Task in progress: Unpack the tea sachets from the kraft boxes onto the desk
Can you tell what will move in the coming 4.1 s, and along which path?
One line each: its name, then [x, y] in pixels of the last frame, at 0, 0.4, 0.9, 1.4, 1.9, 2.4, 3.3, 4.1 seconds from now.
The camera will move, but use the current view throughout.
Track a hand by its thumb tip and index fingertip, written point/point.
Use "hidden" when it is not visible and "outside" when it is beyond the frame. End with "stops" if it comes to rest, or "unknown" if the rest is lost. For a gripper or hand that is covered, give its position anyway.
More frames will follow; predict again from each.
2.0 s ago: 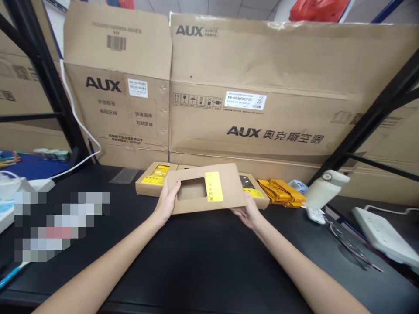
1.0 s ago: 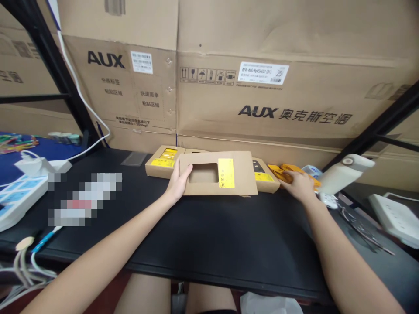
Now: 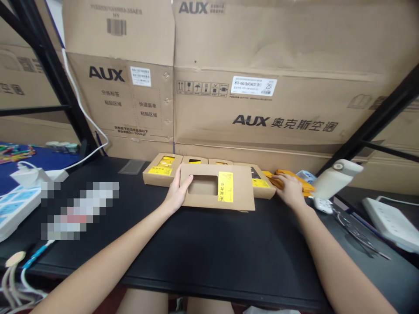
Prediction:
kraft window box with yellow label: [215, 187] [217, 187] [217, 187] [211, 178] [211, 181] [211, 181] [209, 173] [220, 191]
orange tea sachet: hidden hidden [286, 174] [284, 175] [311, 161] [285, 160] [261, 173] [265, 188]
left hand: [191, 174]/[184, 161] [191, 173]/[184, 161] [192, 174]/[185, 161] [186, 169]/[180, 158] [188, 171]/[180, 157] [188, 171]/[179, 158] [184, 168]/[178, 159] [194, 176]/[190, 164]
right hand: [274, 184]/[272, 178] [274, 188]/[271, 186] [276, 186]/[271, 184] [280, 180]/[275, 175] [311, 171]/[324, 162] [280, 168]/[300, 160] [267, 178]/[263, 172] [262, 201]/[259, 195]

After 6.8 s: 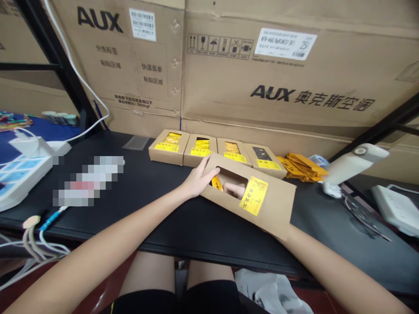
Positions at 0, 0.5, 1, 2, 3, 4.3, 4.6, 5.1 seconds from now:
kraft window box with yellow label: [245, 194] [247, 197] [250, 197] [260, 206] [264, 201] [263, 207] [265, 210] [268, 210]
orange tea sachet: hidden hidden [215, 184] [225, 193] [231, 190] [226, 195] stops
left hand: [218, 168]/[214, 154] [220, 169]/[215, 155] [223, 168]/[218, 154] [227, 174]/[227, 161] [224, 169]/[225, 164] [224, 171]/[226, 161] [229, 175]/[229, 160] [233, 178]/[233, 157]

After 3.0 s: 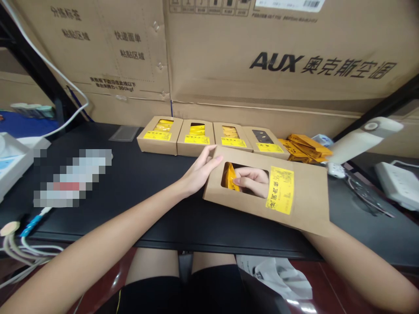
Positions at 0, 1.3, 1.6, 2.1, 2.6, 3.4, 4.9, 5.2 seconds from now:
kraft window box with yellow label: [268, 188] [267, 195] [269, 198] [273, 199] [275, 200] [272, 199] [232, 166] [233, 167]
orange tea sachet: [231, 178] [226, 184] [226, 185] [228, 185] [228, 189] [225, 190] [202, 164] [204, 164]
left hand: [222, 155]/[223, 150] [222, 158]/[225, 147] [228, 162]/[227, 145] [232, 165]/[232, 141] [234, 165]/[234, 138] [235, 171]/[230, 143] [209, 149]/[203, 134] [211, 150]/[205, 134]
right hand: [232, 179]/[229, 178] [223, 180]/[229, 190] [226, 177]/[229, 191] [231, 170]/[228, 189] [230, 179]/[225, 184] [226, 178]/[219, 169] [288, 150]/[286, 146] [286, 154]/[286, 146]

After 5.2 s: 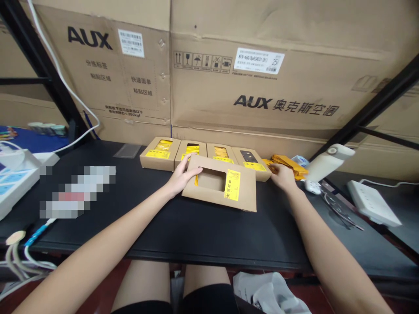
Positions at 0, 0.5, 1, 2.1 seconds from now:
kraft window box with yellow label: [221, 183] [223, 185] [223, 183] [219, 173]
orange tea sachet: [282, 160] [279, 163] [290, 150] [265, 167]
left hand: [202, 169]/[198, 155] [203, 169]/[199, 156] [203, 167]/[198, 154] [193, 157]/[189, 150]
right hand: [269, 172]/[268, 165] [269, 171]/[269, 165] [290, 155]/[293, 151] [267, 158]/[265, 157]

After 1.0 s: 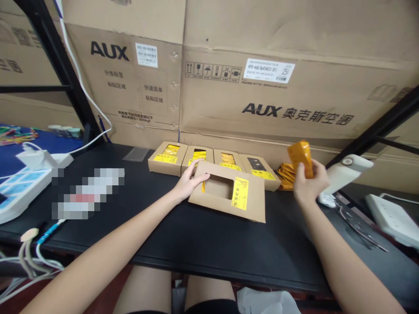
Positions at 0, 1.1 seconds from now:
kraft window box with yellow label: [230, 191] [226, 180]
orange tea sachet: [204, 187] [199, 179]
orange tea sachet: [301, 159] [274, 175]
left hand: [210, 174]/[205, 160] [201, 163]/[196, 156]
right hand: [301, 164]/[304, 160] [276, 166]/[274, 166]

